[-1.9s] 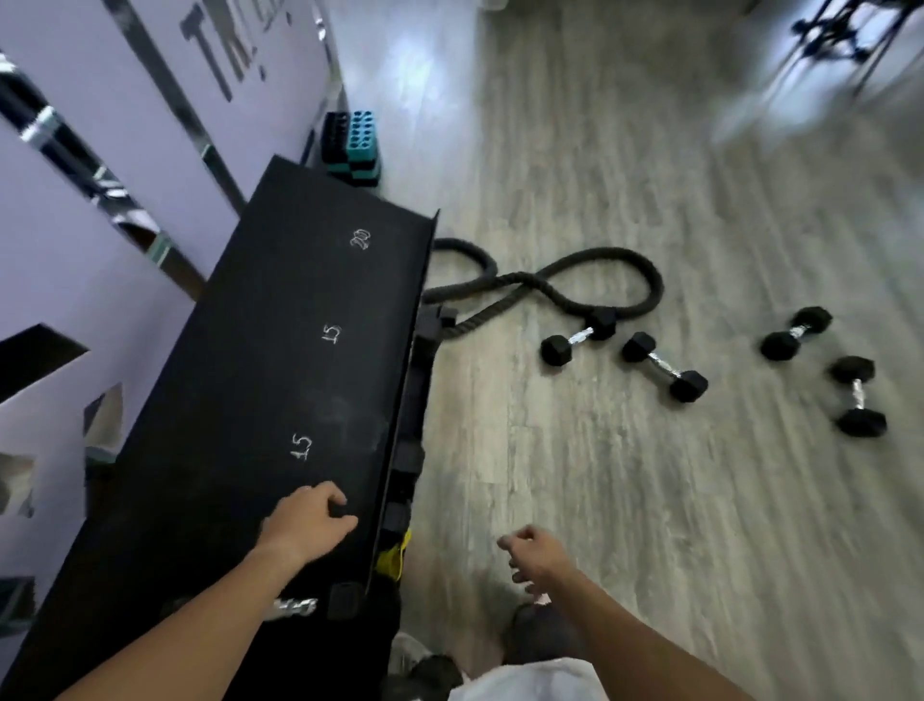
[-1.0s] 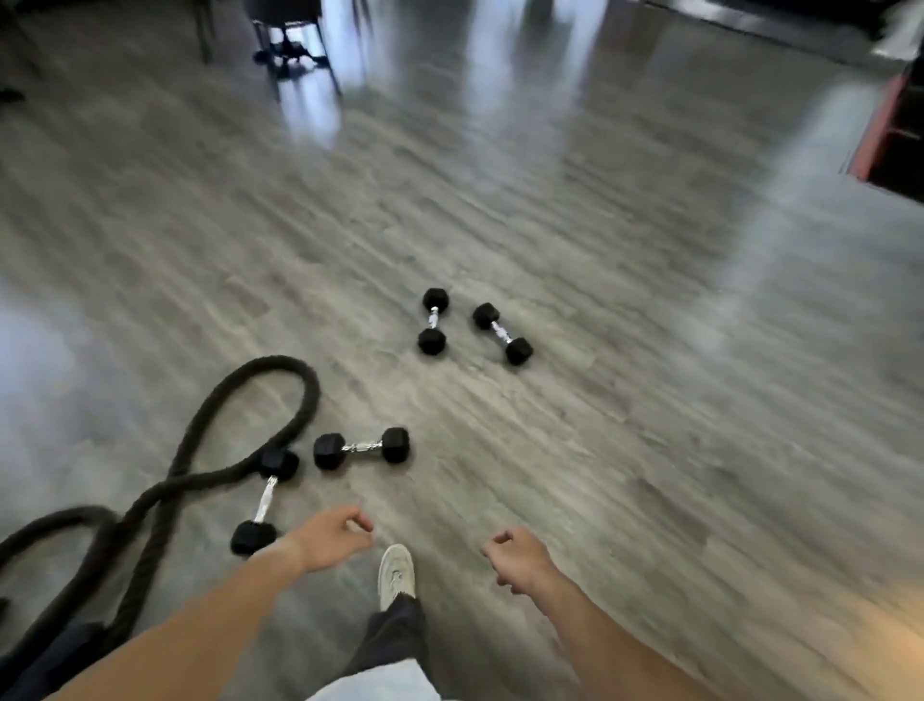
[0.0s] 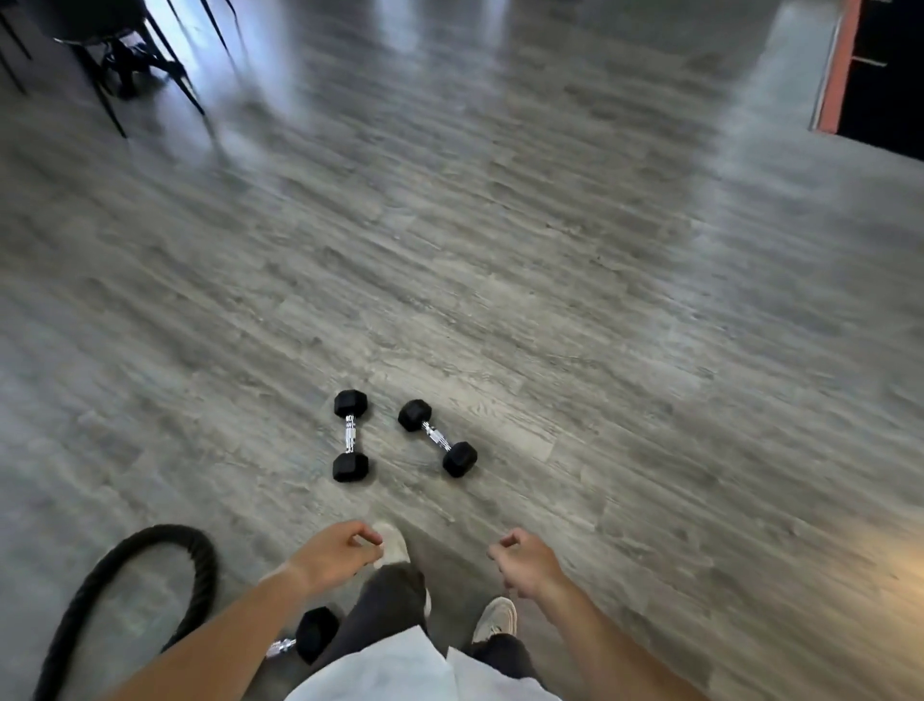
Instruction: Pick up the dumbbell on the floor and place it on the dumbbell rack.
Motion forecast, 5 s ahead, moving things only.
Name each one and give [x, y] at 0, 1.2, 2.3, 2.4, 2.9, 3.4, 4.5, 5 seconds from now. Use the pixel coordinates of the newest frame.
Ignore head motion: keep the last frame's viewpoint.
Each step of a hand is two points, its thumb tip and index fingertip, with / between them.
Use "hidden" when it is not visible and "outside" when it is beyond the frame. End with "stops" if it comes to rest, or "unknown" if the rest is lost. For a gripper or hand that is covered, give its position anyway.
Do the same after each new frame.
black hex dumbbell: [437, 438] [440, 432] [482, 427] [489, 427] [422, 586] outside hidden hidden
left hand: [377, 552]/[376, 550] [427, 405]/[415, 396] [454, 395]/[434, 401] [453, 399]/[431, 410] [382, 631]/[372, 644] outside unknown
right hand: [491, 549]/[495, 555] [463, 431]/[478, 449] [513, 405]/[530, 411] [516, 400]/[534, 405] [432, 532]/[450, 512] outside unknown

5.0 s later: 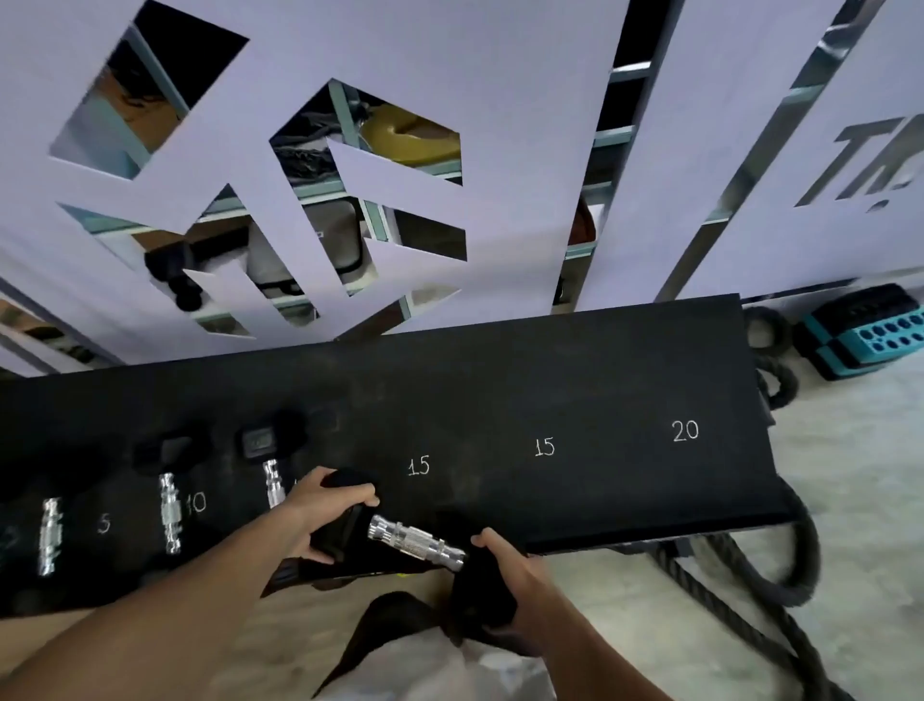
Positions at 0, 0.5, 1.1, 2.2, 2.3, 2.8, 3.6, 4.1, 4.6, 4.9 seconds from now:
black hex dumbbell: [416, 543] [408, 479] [412, 476] [418, 479] [422, 479] [420, 494] stops
left hand: [381, 501]/[359, 483] [415, 427]/[403, 393] [418, 430]/[418, 400] [435, 435]/[424, 392] [441, 433]/[435, 389] [474, 580]/[484, 566] outside unknown
right hand: [465, 541]/[478, 555] [435, 517]/[441, 547] [438, 509]/[449, 552] [448, 517]/[447, 560] [449, 533]/[459, 561] outside outside unknown

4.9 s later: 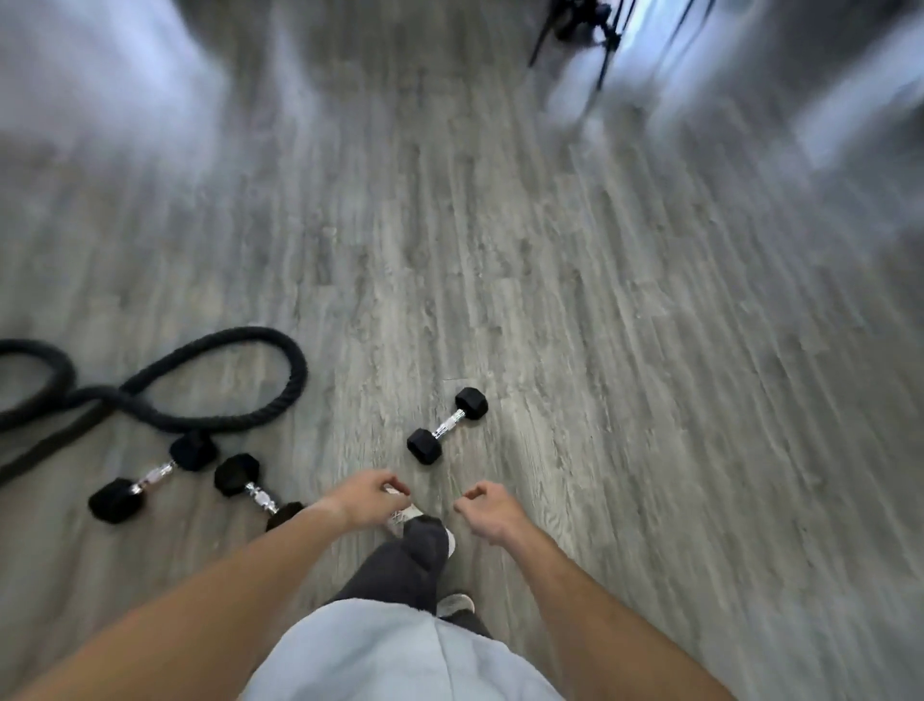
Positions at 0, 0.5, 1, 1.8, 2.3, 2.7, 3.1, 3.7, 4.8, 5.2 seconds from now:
black hex dumbbell: [448, 423] [448, 423] [448, 423] [452, 425] [436, 407] [338, 442] [103, 617] outside outside outside
left hand: [408, 502]/[407, 500] [438, 435]/[438, 433] [447, 434]/[448, 431] [424, 445]/[413, 442] [384, 418]/[366, 423] [237, 493]/[237, 505] outside outside outside outside
right hand: [455, 504]/[460, 507] [473, 433]/[476, 435] [452, 436]/[454, 440] [449, 437]/[448, 437] [430, 430]/[434, 427] [332, 484]/[341, 469] [104, 660]/[120, 637] outside outside outside

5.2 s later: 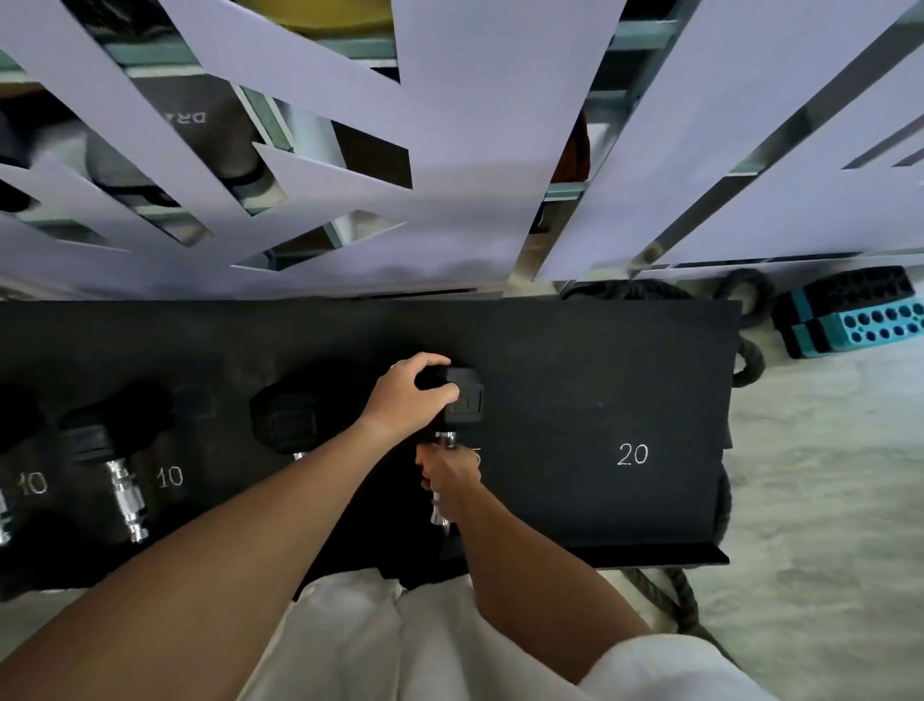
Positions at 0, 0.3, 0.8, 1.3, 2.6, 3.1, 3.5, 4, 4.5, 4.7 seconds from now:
black hex dumbbell: [445, 477] [445, 481] [432, 491] [436, 481] stops
left hand: [455, 387]/[451, 359] [447, 407]/[445, 375] [410, 427]/[416, 378] [421, 596]/[431, 589] outside outside outside outside outside outside
right hand: [418, 455]/[419, 457] [419, 457]/[418, 463] [406, 472]/[418, 464] [435, 631]/[421, 635] outside outside outside outside outside outside

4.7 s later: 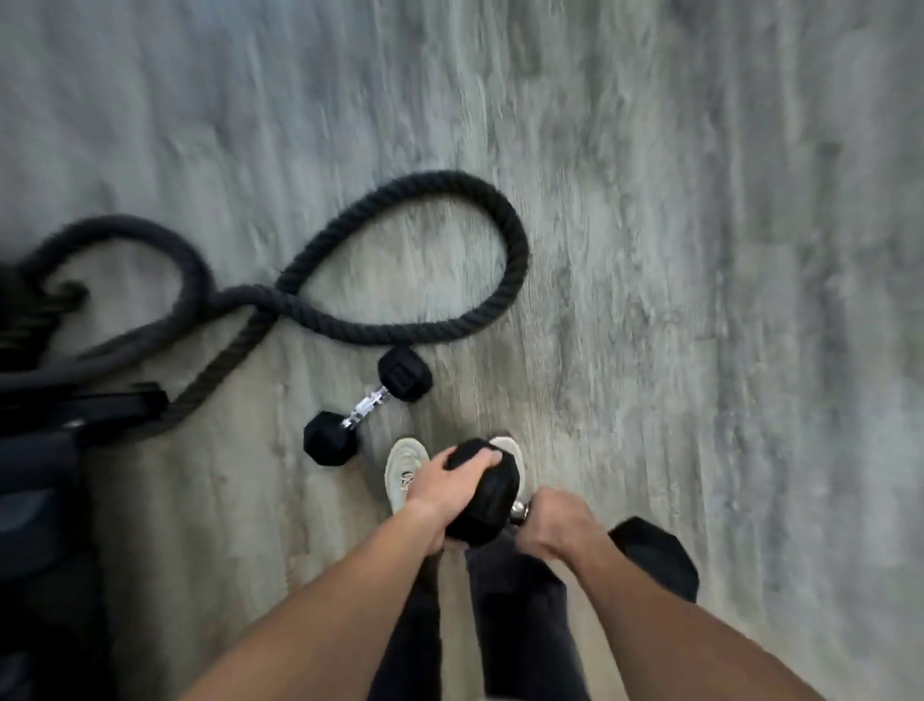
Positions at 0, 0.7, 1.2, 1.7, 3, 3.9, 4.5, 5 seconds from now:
black hex dumbbell: [560, 523] outside outside outside outside outside stops
left hand: [502, 451]/[485, 456] outside outside outside outside outside outside outside
right hand: [525, 535]/[533, 533] outside outside outside outside outside outside outside

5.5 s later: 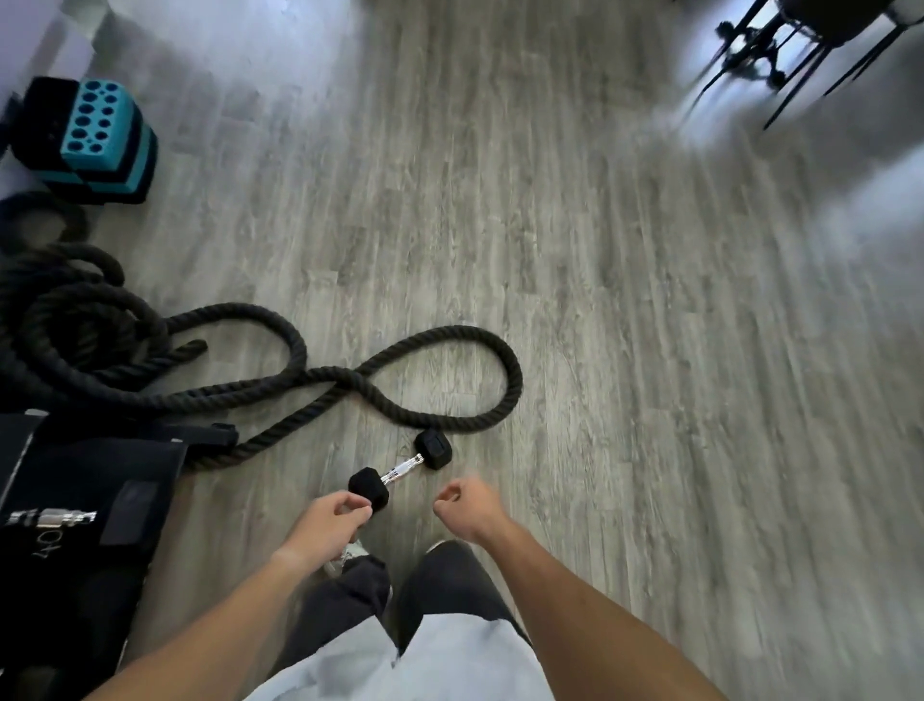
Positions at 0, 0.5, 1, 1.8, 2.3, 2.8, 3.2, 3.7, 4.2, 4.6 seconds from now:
black hex dumbbell: [401, 468] [401, 468] [403, 464] [412, 472] [364, 462] [127, 494] outside outside outside outside
left hand: [368, 514]/[369, 516] [375, 494]/[376, 491] [366, 477]/[349, 485] [381, 481]/[357, 475] [314, 445]/[261, 436] [4, 480]/outside outside outside outside outside
right hand: [440, 505]/[434, 510] [408, 486]/[405, 490] [396, 478]/[391, 465] [410, 490]/[415, 492] [366, 485]/[378, 486] [143, 526]/[148, 517] outside outside outside outside

